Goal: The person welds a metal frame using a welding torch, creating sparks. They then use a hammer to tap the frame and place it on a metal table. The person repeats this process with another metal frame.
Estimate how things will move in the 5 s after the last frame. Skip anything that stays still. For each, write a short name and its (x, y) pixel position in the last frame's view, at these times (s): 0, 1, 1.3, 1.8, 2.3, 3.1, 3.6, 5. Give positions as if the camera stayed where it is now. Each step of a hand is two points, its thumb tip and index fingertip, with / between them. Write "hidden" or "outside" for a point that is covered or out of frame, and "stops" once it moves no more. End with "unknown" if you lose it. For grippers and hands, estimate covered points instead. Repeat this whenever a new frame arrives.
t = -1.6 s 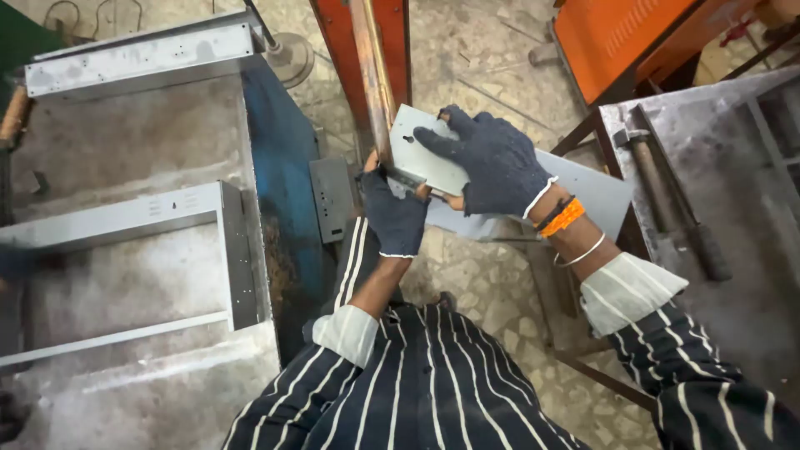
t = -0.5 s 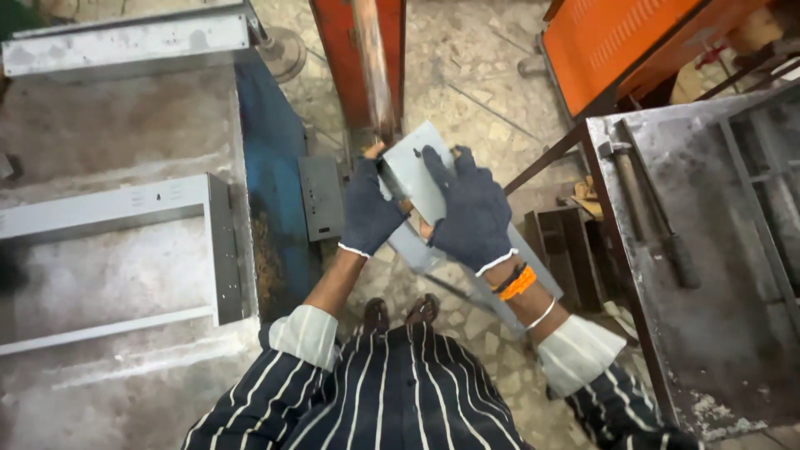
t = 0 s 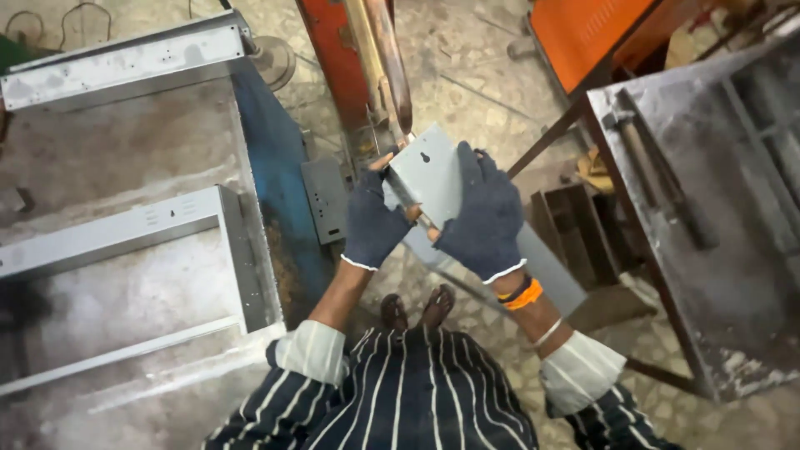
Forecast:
grey sheet-metal frame: (469, 225) (534, 241) (555, 261) (489, 249) (479, 262) (484, 243) (441, 293) (346, 232)
small flat metal strip: hidden (471, 176) (519, 185) (527, 214) (542, 205) (381, 188) (406, 219) (323, 151)
left hand: (420, 204)/(389, 156) (459, 190)/(458, 205) (508, 202)/(501, 206) (512, 241)/(515, 220) (520, 228)/(529, 215) (366, 206)/(370, 208) (389, 230)/(398, 243) (300, 162)/(319, 178)
right hand: (435, 228)/(468, 143) (632, 286)/(691, 179) (656, 259)/(728, 192) (553, 271)/(561, 258) (497, 258)/(505, 247) (530, 258)/(550, 253) (503, 274)/(498, 256) (389, 196)/(395, 137)

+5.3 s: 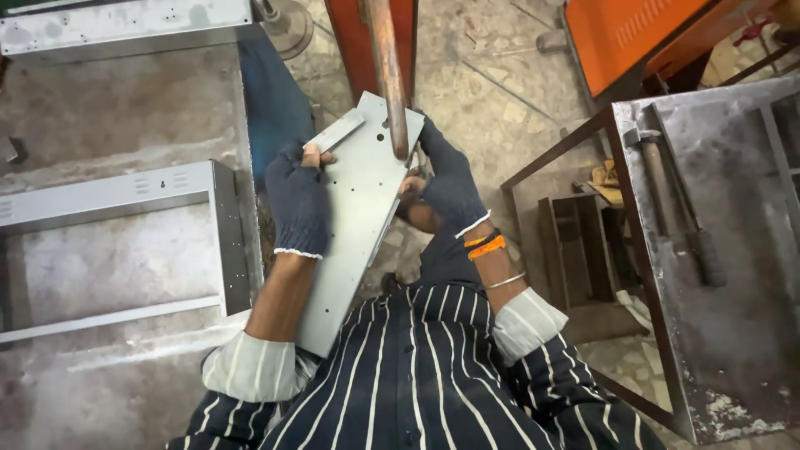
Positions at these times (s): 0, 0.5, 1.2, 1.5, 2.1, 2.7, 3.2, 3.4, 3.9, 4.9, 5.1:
grey sheet-metal frame: (356, 219) (353, 230) (367, 224) (365, 224) (372, 224) (362, 231) (362, 231) (360, 230) (359, 231) stops
small flat metal strip: (336, 131) (370, 195) (442, 139) (435, 128) hidden hidden hidden hidden hidden hidden hidden
left hand: (310, 144)/(327, 162) (345, 206)/(346, 206) (375, 172)/(356, 131) (380, 171)/(358, 132) (383, 172)/(365, 131) (378, 168)/(366, 138) (374, 173)/(361, 141) (375, 172)/(361, 138) (371, 177)/(358, 145) stops
right hand: (399, 187)/(416, 118) (382, 215)/(395, 186) (454, 145)/(454, 135) (438, 129)/(436, 118) (432, 158)/(425, 114) (402, 172)/(429, 125) (394, 174)/(428, 127) (397, 179)/(426, 129) (414, 185)/(422, 131) (404, 191)/(422, 132) (392, 179)/(424, 133)

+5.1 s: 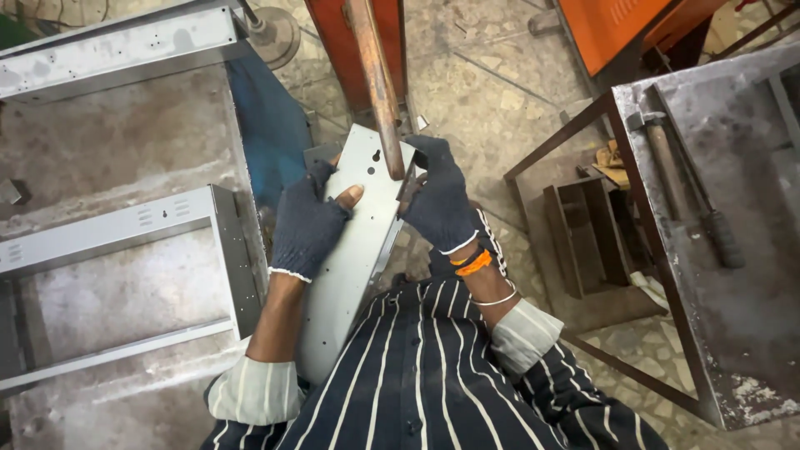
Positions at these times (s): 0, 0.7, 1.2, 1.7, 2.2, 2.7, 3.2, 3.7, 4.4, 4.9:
grey sheet-metal frame: (350, 252) (350, 254) (349, 231) (341, 223) (315, 211) (325, 220) (355, 263) (391, 290) (504, 294) (528, 272)
wooden-handled hammer: (664, 162) (664, 162) (664, 162) (664, 162) (664, 162) (664, 162) (664, 162) (664, 162) (664, 162) (638, 165)
small flat metal strip: hidden hidden hidden hidden hidden hidden (419, 173) (476, 223) (513, 213) (497, 181)
left hand: (359, 189)/(342, 160) (361, 191)/(346, 171) (356, 164)/(348, 143) (352, 159)/(345, 143) (343, 146)/(331, 146) (335, 151)/(326, 155) (347, 191)/(345, 196) (382, 221)/(368, 241) (516, 216)/(504, 214) (513, 187)/(501, 199)
right hand: (379, 190)/(409, 140) (381, 193)/(408, 140) (405, 176)/(421, 118) (437, 203)/(415, 129) (409, 217)/(417, 155) (403, 167)/(403, 142) (431, 185)/(428, 177) (495, 233)/(494, 227) (538, 215)/(537, 205) (628, 202)/(654, 184)

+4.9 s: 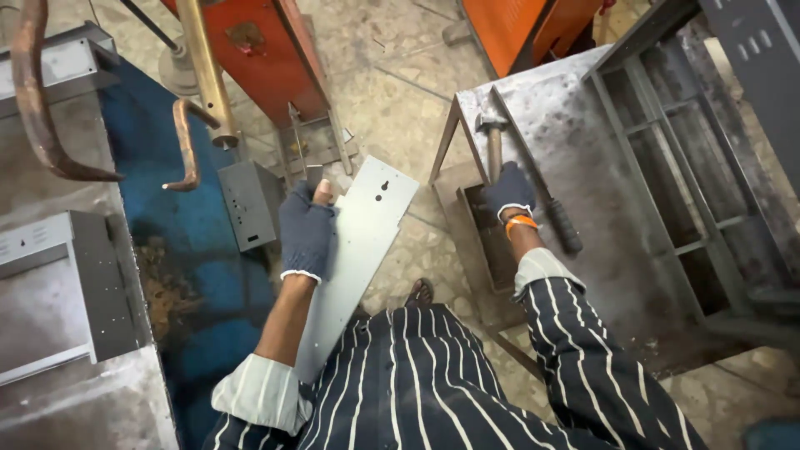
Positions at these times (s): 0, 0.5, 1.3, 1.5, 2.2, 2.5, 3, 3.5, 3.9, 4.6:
grey sheet-metal frame: (354, 260) (349, 247) (334, 246) (329, 249) (338, 261) (344, 277) (432, 274) (626, 295) (772, 228) (760, 221)
wooden-handled hammer: (495, 156) (455, 245) (381, 245) (421, 228) (540, 198) stops
small flat metal strip: (314, 179) (308, 152) (291, 145) (287, 152) (310, 189) (378, 228) (415, 183) (408, 117) (494, 166) (536, 190)
left hand: (326, 183)/(325, 194) (313, 171)/(314, 193) (292, 166)/(304, 188) (285, 170)/(294, 193) (326, 190)/(318, 202) (395, 231)/(375, 236) (444, 193)/(426, 193) (436, 112)/(430, 124) (517, 165)/(507, 178) (561, 185)/(544, 198)
right hand: (483, 190)/(504, 172) (442, 236)/(445, 231) (385, 227)/(382, 228) (410, 215)/(410, 225) (486, 229)/(495, 199) (422, 282)/(428, 260) (475, 353)/(505, 348) (585, 214)/(634, 240) (725, 107)/(768, 112) (631, 178)/(643, 166)

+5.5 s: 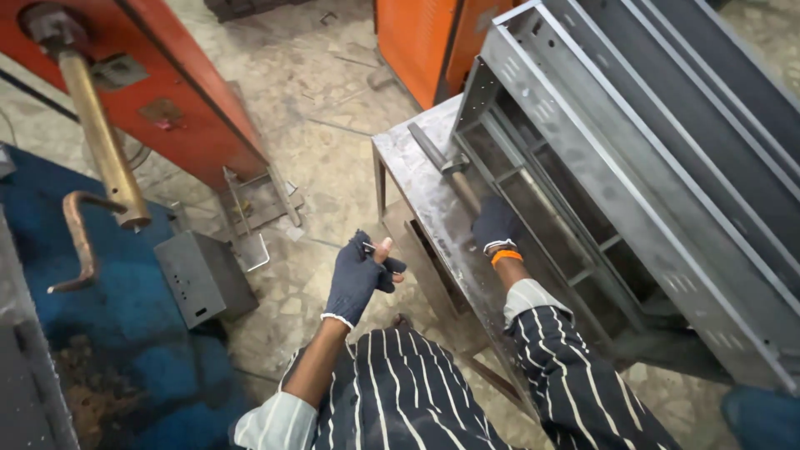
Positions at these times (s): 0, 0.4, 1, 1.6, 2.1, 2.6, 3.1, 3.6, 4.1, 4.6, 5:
grey sheet-metal frame: outside outside outside outside outside outside outside (61, 434) outside outside outside
wooden-handled hammer: (470, 200) (437, 208) (423, 181) stops
long dark metal file: (444, 169) (415, 199) (401, 194) (412, 203) stops
small flat metal strip: (370, 247) (360, 252) (310, 258) (47, 370) hidden hidden hidden hidden (211, 401) (197, 371) (232, 348)
left hand: (387, 240)/(383, 252) (376, 245)/(374, 258) (324, 249)/(321, 259) (51, 364)/(48, 362) (29, 373)/(18, 383) (48, 374)/(43, 378) (237, 303)/(231, 303) (228, 341)/(229, 332) (231, 386)/(236, 381) (207, 356)/(212, 354) (239, 361)/(234, 326)
right hand: (476, 219)/(490, 197) (445, 224)/(448, 207) (417, 205)/(420, 182) (171, 336)/(156, 320) (161, 347)/(157, 339) (185, 347)/(183, 334) (244, 283)/(236, 286) (243, 295)/(232, 278) (208, 327)/(194, 318) (186, 277)/(181, 263) (158, 323)/(110, 245)

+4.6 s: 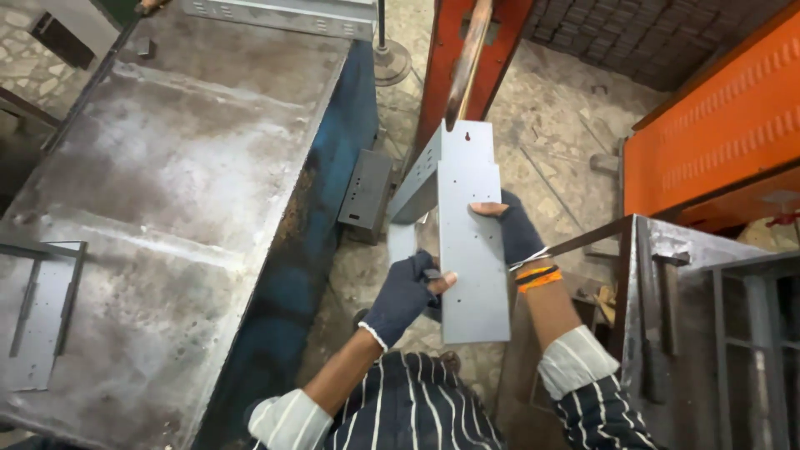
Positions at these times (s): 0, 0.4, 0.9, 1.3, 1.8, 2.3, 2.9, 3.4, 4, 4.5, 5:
grey sheet-metal frame: (456, 235) (452, 207) (454, 196) (457, 187) (471, 184) (475, 183) (465, 182) (450, 177) (451, 194) (470, 203) (479, 213)
small flat metal strip: (431, 275) (455, 280) (441, 227) (429, 185) (415, 130) (423, 126) (424, 129) (429, 127) hidden hidden hidden
left hand: (455, 274)/(444, 272) (457, 295)/(464, 266) (395, 156)/(382, 111) (415, 146)/(407, 147) (422, 128)/(419, 127) (429, 126)/(432, 115) (429, 157)/(427, 101) (437, 159)/(439, 117) (449, 165)/(439, 128) (452, 160)/(434, 127) (445, 144)/(429, 127)
right hand: (476, 206)/(466, 191) (440, 221)/(479, 149) (453, 227)/(475, 153) (451, 229)/(473, 154) (453, 225)/(474, 153) (454, 226)/(474, 154) (456, 228)/(475, 154) (451, 230)/(473, 154) (444, 223)/(473, 153) (439, 208)/(476, 143) (446, 208)/(473, 144)

